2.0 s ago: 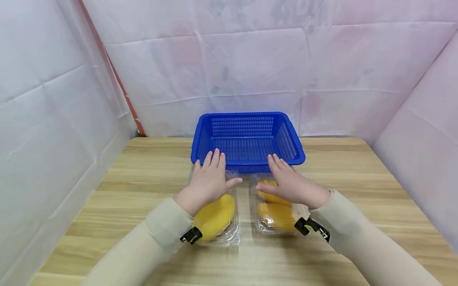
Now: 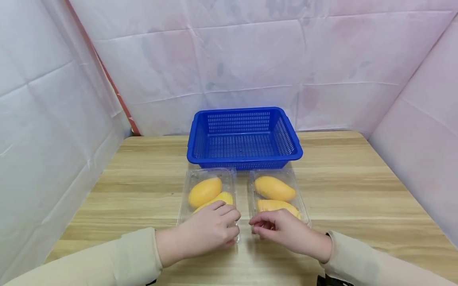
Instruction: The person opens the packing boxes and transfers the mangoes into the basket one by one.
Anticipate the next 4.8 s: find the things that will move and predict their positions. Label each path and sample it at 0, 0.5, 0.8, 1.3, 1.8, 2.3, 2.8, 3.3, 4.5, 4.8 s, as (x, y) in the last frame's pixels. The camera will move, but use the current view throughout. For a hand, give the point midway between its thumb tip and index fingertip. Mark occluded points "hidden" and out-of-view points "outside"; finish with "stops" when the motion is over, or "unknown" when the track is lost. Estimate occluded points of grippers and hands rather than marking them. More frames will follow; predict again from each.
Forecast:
left hand: (240, 238) (237, 244) (233, 246) (227, 248) (232, 247) (232, 243) (230, 244) (230, 245) (227, 245) (227, 236)
right hand: (258, 233) (248, 241) (246, 245) (239, 238) (237, 242) (236, 241) (236, 239) (237, 239) (236, 238) (245, 247)

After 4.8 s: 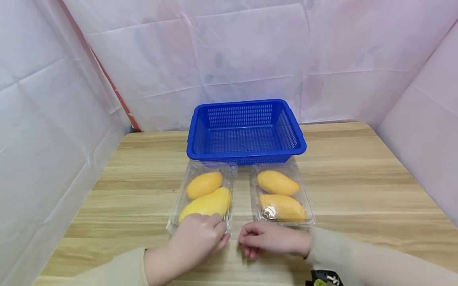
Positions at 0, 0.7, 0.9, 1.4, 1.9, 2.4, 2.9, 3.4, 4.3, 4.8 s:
small orange-yellow mango: (205, 185) hidden hidden hidden hidden hidden hidden (216, 187) (222, 188) (221, 189)
left hand: (229, 235) (238, 180) (238, 183) (238, 181) (238, 176) (239, 172) (238, 173) (237, 171) (234, 170) (232, 169)
right hand: (247, 245) (252, 171) (248, 171) (242, 171) (242, 172) (242, 169) (242, 169) (241, 169) stops

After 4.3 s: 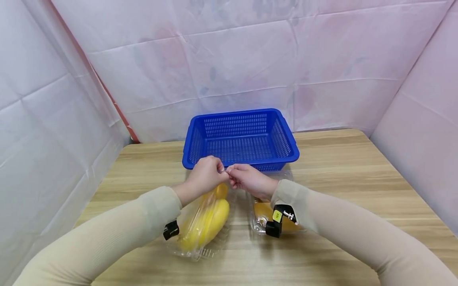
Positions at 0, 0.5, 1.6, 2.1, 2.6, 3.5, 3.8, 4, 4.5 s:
clear plastic clamshell box: (201, 213) (200, 213) (208, 211) (200, 211) (194, 211) (189, 213) stops
left hand: (228, 177) (226, 176) (194, 156) (173, 154) (157, 160) (148, 172) (148, 177) (149, 179) (148, 185)
right hand: (233, 175) (232, 175) (242, 171) (246, 176) stops

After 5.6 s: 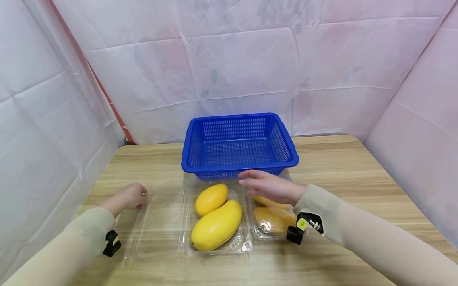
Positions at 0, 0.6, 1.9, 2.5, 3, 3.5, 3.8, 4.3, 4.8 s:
left hand: (149, 199) (153, 191) (221, 217) (224, 223) (227, 228) (231, 226) (225, 209) (222, 200) (223, 200)
right hand: (248, 181) (288, 160) (296, 157) stops

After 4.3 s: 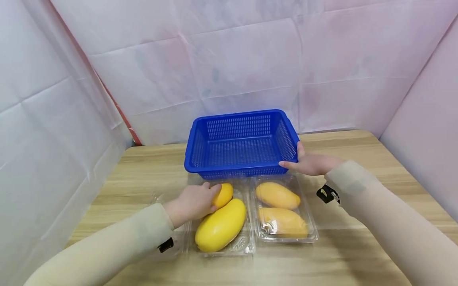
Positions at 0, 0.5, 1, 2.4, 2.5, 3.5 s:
small orange-yellow mango: (218, 197) (217, 199) (219, 196) (217, 192) (217, 192) (220, 187)
left hand: (225, 200) (226, 200) (227, 199) (224, 193) (224, 193) (226, 189)

